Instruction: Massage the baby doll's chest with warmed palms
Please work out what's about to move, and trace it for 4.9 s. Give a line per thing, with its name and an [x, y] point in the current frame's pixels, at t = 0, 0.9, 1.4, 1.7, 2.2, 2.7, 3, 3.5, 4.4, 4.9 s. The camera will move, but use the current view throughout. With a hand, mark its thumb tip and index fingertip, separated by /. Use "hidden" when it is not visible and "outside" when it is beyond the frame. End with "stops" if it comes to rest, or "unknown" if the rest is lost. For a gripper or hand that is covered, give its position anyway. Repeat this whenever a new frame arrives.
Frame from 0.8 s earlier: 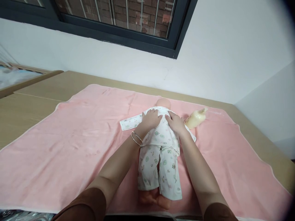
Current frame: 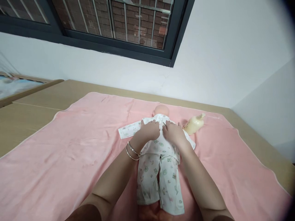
left hand: [159, 128]/[158, 126] [160, 120]/[158, 119] [161, 123]/[158, 119] [161, 130]/[160, 128] [161, 125]/[157, 122] [162, 122]/[158, 118] [159, 128]/[159, 130] [159, 117]/[159, 117] [151, 113]/[157, 118] [153, 114]/[157, 118]
right hand: [164, 126]/[164, 125] [166, 121]/[165, 121] [166, 122]/[165, 120] [165, 128]/[165, 129] [164, 124]/[165, 123] [166, 120]/[165, 123] [167, 125]/[166, 129] [167, 120]/[165, 121] [158, 125]/[161, 115] [158, 125]/[158, 117]

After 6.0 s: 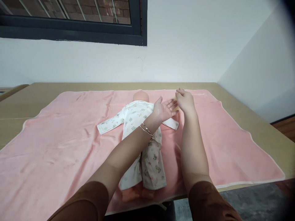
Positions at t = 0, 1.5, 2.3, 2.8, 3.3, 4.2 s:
right hand: [176, 93]/[172, 91] [129, 108]/[125, 93] [142, 101]/[129, 93] [127, 108]/[121, 104] [135, 113]/[128, 111] [140, 110]/[140, 104]

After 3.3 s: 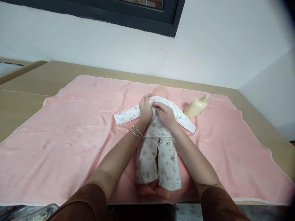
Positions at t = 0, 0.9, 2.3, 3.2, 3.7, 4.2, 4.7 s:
left hand: [145, 95]/[153, 95] [149, 103]/[151, 99] [154, 104]/[157, 103] [160, 109]/[158, 108] [160, 112]/[158, 110] [161, 110]/[158, 111] [158, 105]/[157, 103]
right hand: [156, 109]/[150, 105] [159, 106]/[159, 100] [163, 106]/[166, 105] [164, 108]/[163, 109] [164, 110]/[162, 111] [164, 108]/[163, 111] [164, 104]/[163, 104]

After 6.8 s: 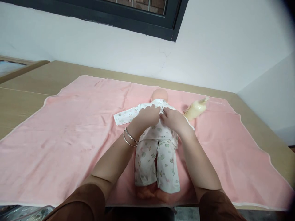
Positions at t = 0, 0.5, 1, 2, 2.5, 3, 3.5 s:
left hand: [157, 115]/[158, 114] [158, 113]/[156, 110] [158, 108]/[155, 101] [160, 108]/[156, 101] [158, 109]/[155, 106] unknown
right hand: [162, 114]/[162, 114] [162, 112]/[163, 107] [162, 108]/[165, 102] [163, 107]/[164, 102] [165, 108]/[163, 108] [164, 108]/[164, 105] [164, 108]/[162, 110]

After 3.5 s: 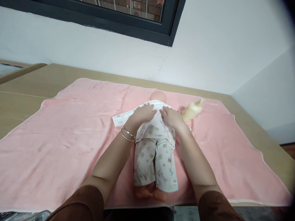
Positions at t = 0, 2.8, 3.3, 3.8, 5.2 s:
baby doll in white patterned pajamas: [156, 136] [158, 130] stops
left hand: [156, 110]/[154, 110] [119, 109]/[119, 110] [122, 108]/[122, 110] [123, 108]/[124, 108] [125, 105]/[123, 107]

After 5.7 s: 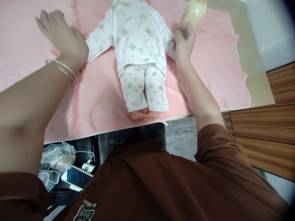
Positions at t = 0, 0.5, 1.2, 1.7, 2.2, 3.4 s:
left hand: [82, 22]/[68, 6] [187, 161]/[183, 157] [175, 189]/[178, 195] [204, 178]/[192, 168] [188, 166]/[183, 160] [177, 4]/[197, 10]

